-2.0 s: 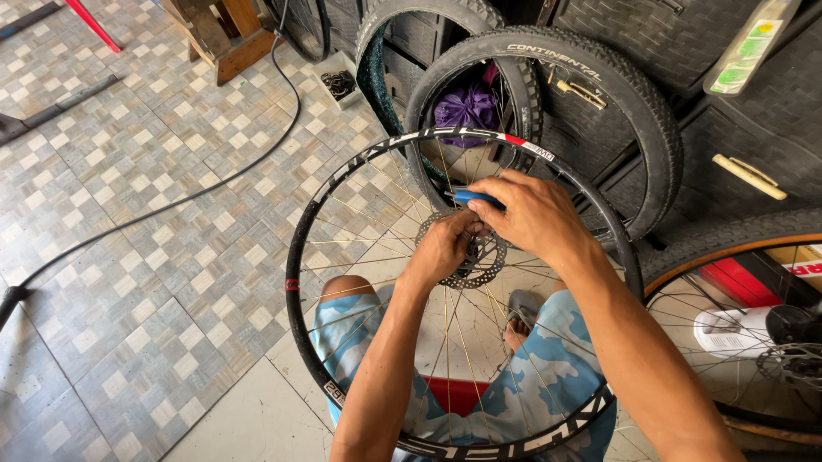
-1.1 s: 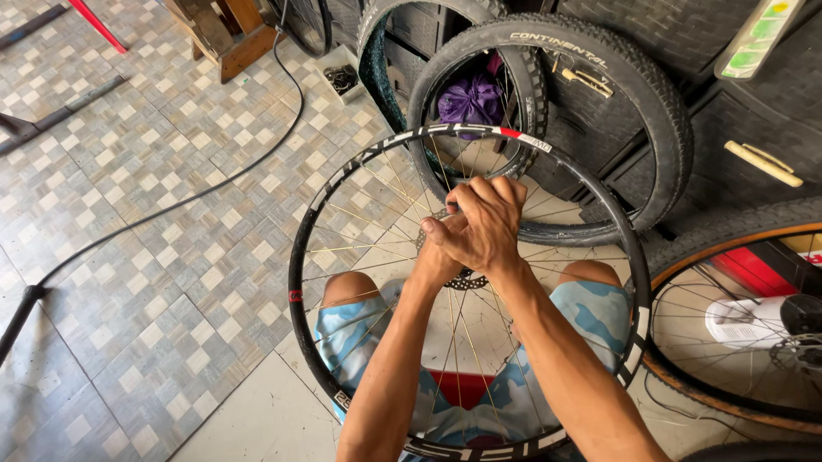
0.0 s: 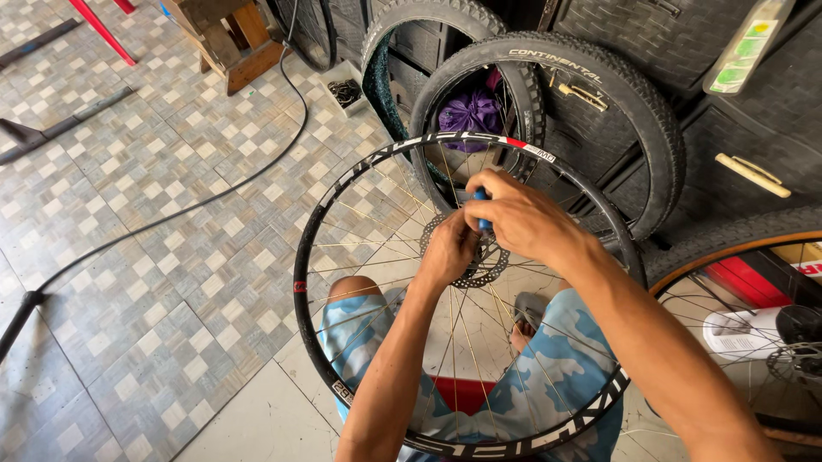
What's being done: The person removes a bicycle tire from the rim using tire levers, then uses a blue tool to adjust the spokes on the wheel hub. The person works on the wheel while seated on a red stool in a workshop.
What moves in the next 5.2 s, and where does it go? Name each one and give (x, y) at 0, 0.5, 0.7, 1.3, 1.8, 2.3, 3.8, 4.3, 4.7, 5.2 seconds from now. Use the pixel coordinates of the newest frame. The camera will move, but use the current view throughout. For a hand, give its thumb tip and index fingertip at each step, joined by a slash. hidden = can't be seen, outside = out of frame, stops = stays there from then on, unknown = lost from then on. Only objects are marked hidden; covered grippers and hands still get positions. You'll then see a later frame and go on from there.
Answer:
blue T-handle wrench: (482, 210) (485, 197) (491, 200) (488, 205) (488, 204) (493, 192) (460, 186) (465, 181) (448, 202) (464, 187)
left hand: (479, 230)/(479, 220) (484, 230)/(480, 225) (485, 229)/(473, 228) (485, 234)/(482, 220) (485, 234)/(474, 228) (477, 226)/(475, 218) (458, 224)/(459, 219) (460, 225)/(463, 218) (464, 228)/(459, 220) (462, 224)/(452, 220)
right hand: (491, 220)/(475, 221) (491, 215)/(489, 203) (479, 227)/(487, 220) (476, 225)/(478, 218) (478, 221)/(477, 215) (472, 215)/(480, 209) (454, 211)/(471, 176) (458, 200)/(477, 176) (470, 209)/(448, 200) (465, 206)/(462, 186)

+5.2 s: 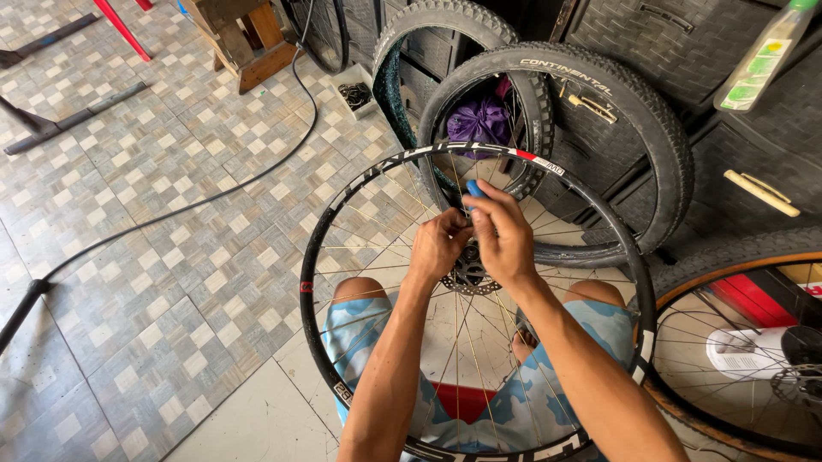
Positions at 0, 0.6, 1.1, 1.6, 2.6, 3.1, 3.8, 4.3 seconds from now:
left hand: (471, 230)/(461, 226) (474, 231)/(463, 224) (461, 233)/(465, 226) (472, 229)/(467, 226) (475, 228)/(473, 221) (480, 230)/(477, 222) (477, 231)/(478, 226) (480, 229)/(460, 229)
right hand: (475, 213)/(472, 192) (456, 216)/(479, 185) (461, 224)/(463, 227) (492, 187)/(482, 181) (483, 204)/(482, 183) (467, 208)/(466, 177) (472, 190)/(481, 174) (520, 210)/(496, 214)

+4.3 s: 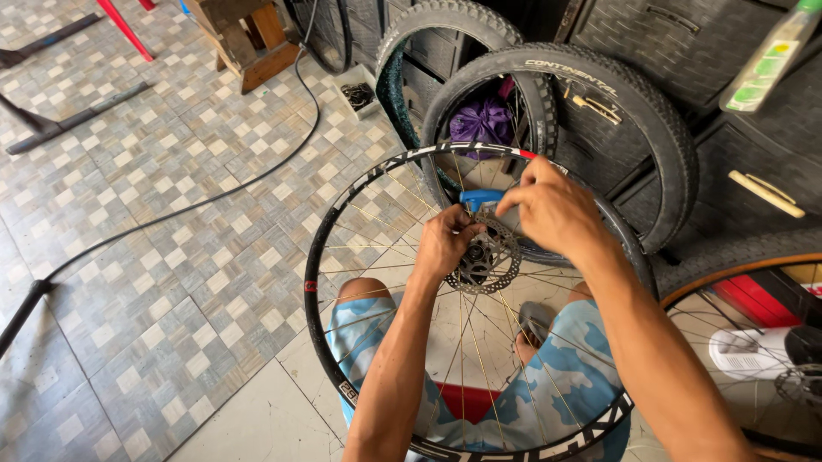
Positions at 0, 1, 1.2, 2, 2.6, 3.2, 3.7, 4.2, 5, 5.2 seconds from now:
blue T-handle wrench: (480, 199) (482, 198) (479, 200) (477, 210) (475, 213) (473, 216) (499, 207) (505, 210) (481, 203) (475, 211)
black tireless bicycle wheel with disc rotor: (482, 294) (483, 293) (482, 294) (480, 293) (497, 281) (484, 278) (493, 266) (498, 269) (499, 289) (483, 298)
left hand: (483, 228)/(463, 229) (475, 229)/(471, 225) (478, 229)/(463, 228) (482, 245)/(478, 236) (496, 256)/(496, 239) (491, 253)/(484, 235) (495, 243)/(494, 226) (507, 239)/(503, 229) (482, 238)/(484, 224) (477, 240)/(479, 234)
right hand: (524, 209)/(500, 213) (503, 197)/(504, 169) (474, 210)/(485, 183) (478, 220)/(472, 199) (469, 230)/(480, 227) (485, 224)/(460, 205) (479, 245)/(487, 232) (494, 186)/(506, 181) (475, 231)/(474, 214) (491, 189)/(483, 178)

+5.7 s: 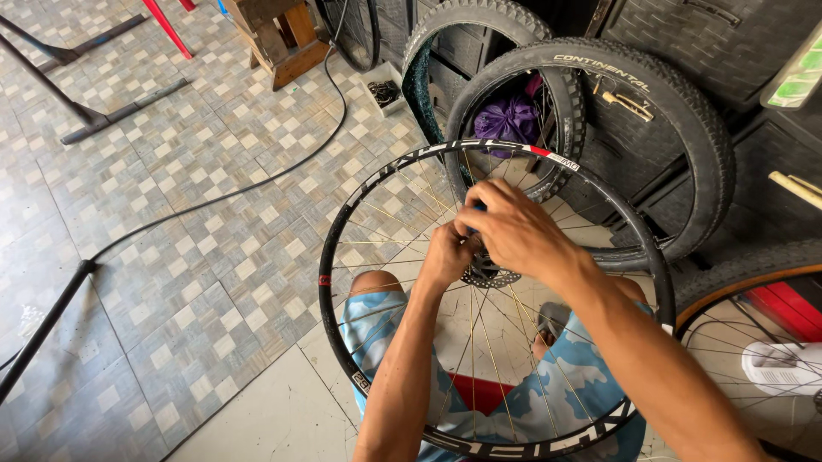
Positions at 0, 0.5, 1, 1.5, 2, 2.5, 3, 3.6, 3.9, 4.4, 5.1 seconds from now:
blue T-handle wrench: (477, 210) (495, 225) (499, 218) (485, 219) (497, 220) (495, 207) (489, 200) (486, 204) (475, 204) (472, 197) (482, 203)
left hand: (479, 238)/(480, 230) (500, 244)/(480, 242) (487, 246)/(496, 241) (490, 243)/(479, 235) (491, 251)/(484, 242) (484, 236)/(483, 227) (479, 236)/(478, 227) (480, 239)/(474, 233) (481, 239)/(469, 237) (477, 234)/(477, 228) (482, 237)/(479, 231)
right hand: (478, 231)/(466, 223) (489, 201)/(496, 194) (501, 226)/(495, 217) (482, 241)/(485, 231) (479, 240)/(483, 225) (478, 225)/(489, 220) (473, 222)/(477, 211) (520, 193)/(488, 191) (467, 183)/(465, 187) (480, 226)/(471, 212) (491, 207)/(488, 187)

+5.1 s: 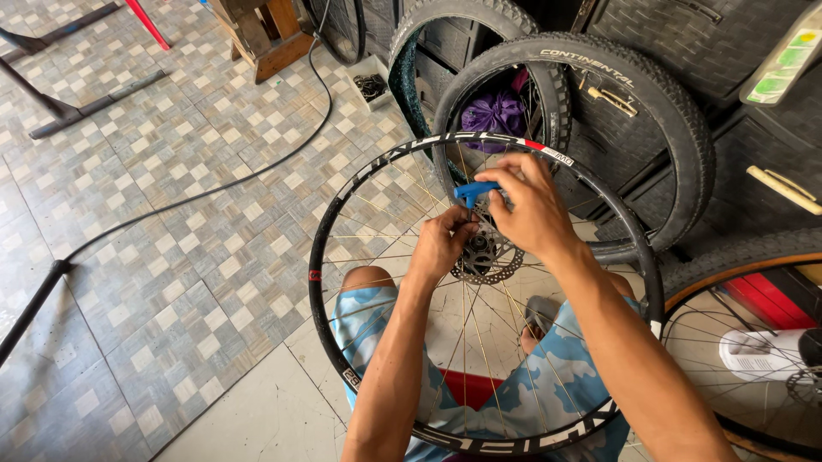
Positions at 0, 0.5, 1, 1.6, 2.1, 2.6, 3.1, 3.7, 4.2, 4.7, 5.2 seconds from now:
right hand: (485, 195)/(482, 175) (459, 197)/(464, 178) (475, 213)/(467, 215) (447, 198)/(465, 172) (477, 220)/(471, 218) (477, 175)/(477, 179) (475, 214)/(472, 210) (472, 209)/(463, 193) (480, 178)/(475, 173) (474, 212)/(470, 205) (471, 217)/(474, 202)

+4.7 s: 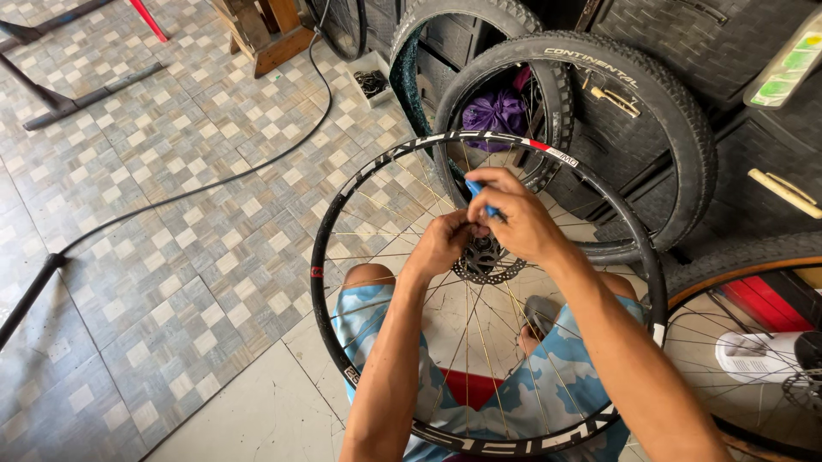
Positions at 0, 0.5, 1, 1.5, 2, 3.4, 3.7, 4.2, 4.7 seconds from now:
blue T-handle wrench: (482, 198) (491, 197) (474, 199) (505, 192) (505, 202) (509, 207) (501, 192) (502, 199) (497, 194)
left hand: (475, 228)/(483, 222) (481, 227)/(468, 224) (482, 233)/(476, 222) (504, 237)/(503, 228) (503, 239)/(496, 232) (503, 239)/(502, 234) (504, 235)/(504, 229) (500, 236)/(497, 230) (501, 238)/(496, 236)
right hand: (475, 214)/(471, 207) (471, 219)/(475, 204) (472, 217)/(468, 210) (500, 219)/(497, 209) (499, 224)/(495, 212) (515, 183)/(489, 183) (494, 209)/(495, 180) (498, 226)/(498, 203) (480, 205)/(502, 186)

